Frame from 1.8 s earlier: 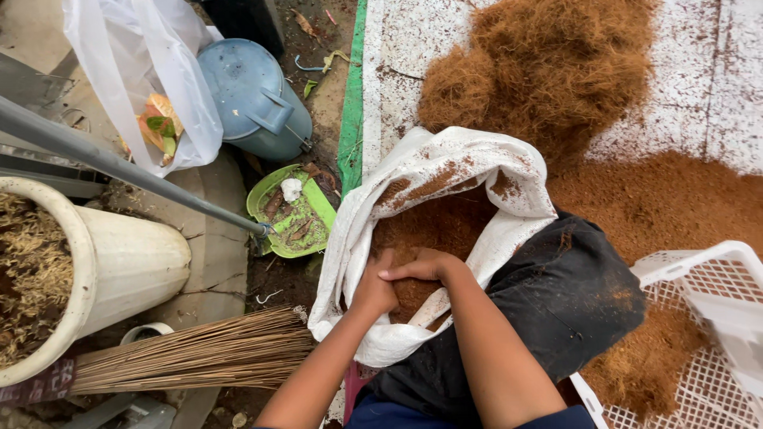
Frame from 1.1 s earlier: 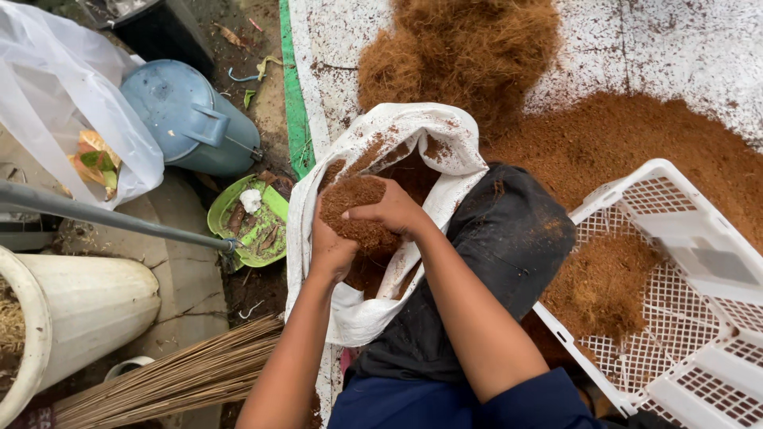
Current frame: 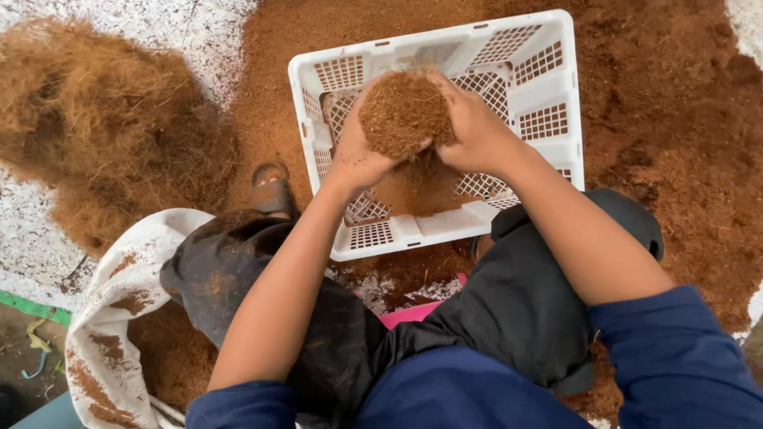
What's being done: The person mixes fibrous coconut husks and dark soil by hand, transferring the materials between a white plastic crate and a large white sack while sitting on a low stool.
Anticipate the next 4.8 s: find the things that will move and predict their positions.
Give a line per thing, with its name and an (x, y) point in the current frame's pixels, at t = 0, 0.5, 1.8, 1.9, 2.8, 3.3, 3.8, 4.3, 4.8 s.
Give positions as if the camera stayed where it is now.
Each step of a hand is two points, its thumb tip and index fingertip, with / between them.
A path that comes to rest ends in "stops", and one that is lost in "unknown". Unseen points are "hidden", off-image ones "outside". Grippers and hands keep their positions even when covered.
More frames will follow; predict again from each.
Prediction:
crumbly handful of brown coconut coir: (405, 114) (407, 96) (419, 103) (418, 104) (412, 102) (407, 89) (405, 93) (393, 98) (393, 98)
left hand: (429, 147)/(403, 78) (422, 120)/(381, 62) (438, 135)/(410, 96) (435, 126)/(413, 92) (421, 111)/(415, 104) (401, 82)/(399, 72) (389, 100)/(388, 84) (392, 125)/(373, 81) (371, 132)/(353, 100)
right hand: (437, 145)/(422, 79) (468, 122)/(450, 55) (484, 92)/(480, 66) (518, 44)/(500, 53) (490, 98)/(487, 107) (487, 107)/(478, 103) (461, 129)/(471, 144) (431, 138)/(427, 103) (453, 138)/(468, 149)

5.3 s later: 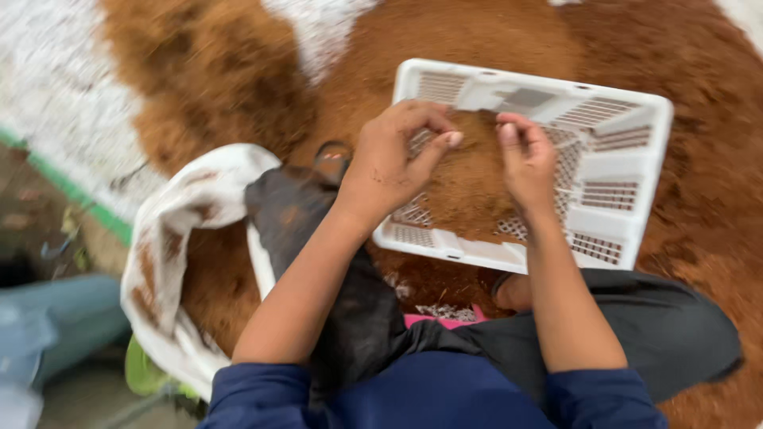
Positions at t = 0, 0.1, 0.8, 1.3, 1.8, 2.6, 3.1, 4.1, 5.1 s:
left hand: (454, 139)/(452, 135) (367, 160)/(357, 167) (241, 289)/(203, 280) (302, 336)/(252, 324) (264, 306)/(212, 292) (306, 357)/(255, 311) (304, 340)/(279, 309) (308, 347)/(269, 317) (191, 327)/(220, 297)
right hand: (508, 125)/(502, 116) (459, 130)/(443, 119) (289, 281)/(297, 273) (218, 303)/(227, 282) (220, 271)/(227, 255) (231, 321)/(241, 295) (238, 264)/(248, 231) (256, 322)/(281, 296) (192, 295)/(211, 293)

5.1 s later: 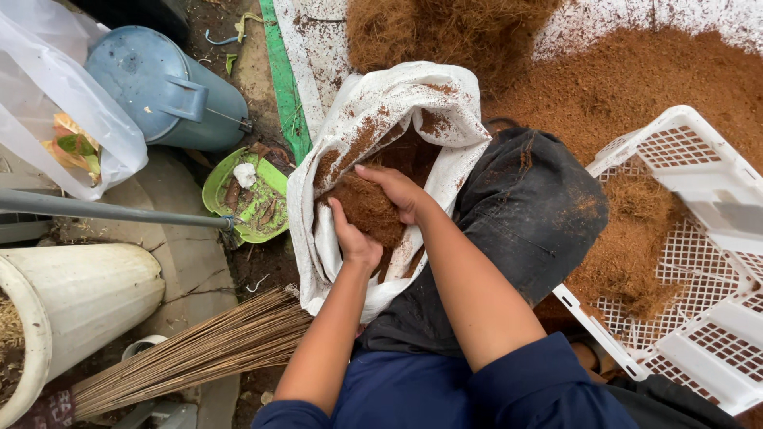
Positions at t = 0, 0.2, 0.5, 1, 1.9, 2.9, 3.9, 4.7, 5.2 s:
fibrous clump of brown coconut coir: (367, 209) (367, 202) (363, 205) (377, 218) (377, 215) outside outside outside outside
left hand: (332, 194)/(355, 186) (337, 179)/(336, 192) (371, 215)/(326, 190) (401, 274)/(356, 215) (375, 232)/(357, 188) (690, 166)/(683, 166) outside outside outside
right hand: (349, 168)/(348, 177) (360, 157)/(361, 164) (373, 171)/(391, 158) (369, 174)/(382, 170) (350, 181)/(363, 177) outside outside outside outside

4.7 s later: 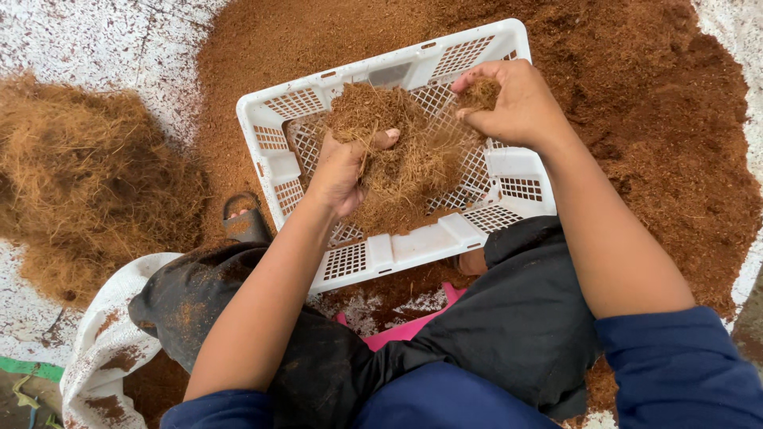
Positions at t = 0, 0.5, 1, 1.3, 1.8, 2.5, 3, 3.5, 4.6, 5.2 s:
white perforated plastic crate: (393, 157) (393, 157) (393, 157) (393, 157) (393, 157) (393, 157) (398, 157) (420, 106) (408, 67) (405, 44)
fibrous clump of brown coconut coir: (396, 141) (391, 141) (398, 131) (407, 132) (415, 154) (409, 157) (409, 157) (439, 122) (432, 18) outside
left hand: (395, 135)/(369, 117) (383, 137)/(384, 130) (418, 134)/(385, 98) (379, 156)/(367, 102) (392, 181)/(406, 113) (368, 144)/(362, 151) (326, 183)/(282, 128) (206, 116)/(222, 145) (185, 71)/(210, 102) (149, 69)/(180, 95)
right hand: (458, 117)/(455, 97) (444, 76)/(448, 99) (424, 134)/(407, 103) (420, 116)/(418, 110) (463, 150)/(460, 107) (479, 154)/(478, 123) (518, 165)/(532, 158) (600, 97)/(589, 101) (637, 39)/(607, 71) (692, 13)/(647, 37)

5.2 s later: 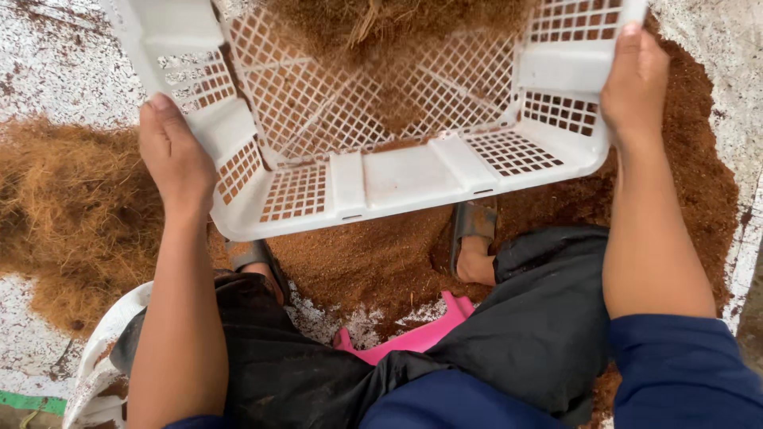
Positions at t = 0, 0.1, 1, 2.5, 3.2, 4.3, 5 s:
white perforated plastic crate: (379, 66) (379, 85) (373, 64) (373, 80) (374, 50) (381, 17) (370, 59)
fibrous clump of brown coconut coir: (393, 21) (384, 28) (374, 56) (363, 18) outside outside outside
left hand: (156, 100)/(182, 122) (186, 98)/(209, 125) (142, 94)/(171, 117) (167, 110)/(194, 141) (158, 103)/(197, 122) (169, 102)/(199, 126) (163, 106)/(198, 126)
right hand: (630, 23)/(597, 46) (584, 38)/(577, 74) (633, 17)/(598, 38) (591, 44)/(569, 74) (616, 30)/(587, 57) (618, 30)/(588, 47) (587, 40)/(565, 68)

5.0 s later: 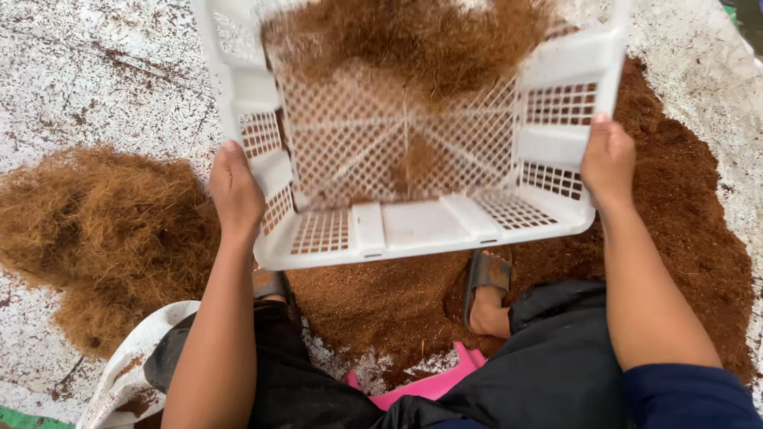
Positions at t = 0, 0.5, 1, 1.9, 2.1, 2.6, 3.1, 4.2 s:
white perforated plastic crate: (408, 117) (406, 119) (408, 157) (414, 132) (422, 125) (424, 156) (424, 128) (418, 157)
fibrous clump of brown coconut coir: (408, 38) (402, 92) (334, 133) (374, 46) (384, 88) (390, 128) (381, 106) (389, 100)
left hand: (228, 143)/(252, 162) (228, 146)/(249, 168) (212, 166)/(226, 199) (236, 153)/(255, 180) (230, 162)/(249, 186) (256, 161)/(271, 188) (237, 161)/(256, 181) (251, 162)/(265, 187)
right hand: (600, 114)/(580, 135) (607, 113)/(586, 133) (564, 143)/(552, 168) (609, 128)/(593, 141) (636, 117)/(617, 133) (595, 133)/(582, 158) (631, 121)/(616, 145) (594, 131)/(587, 160)

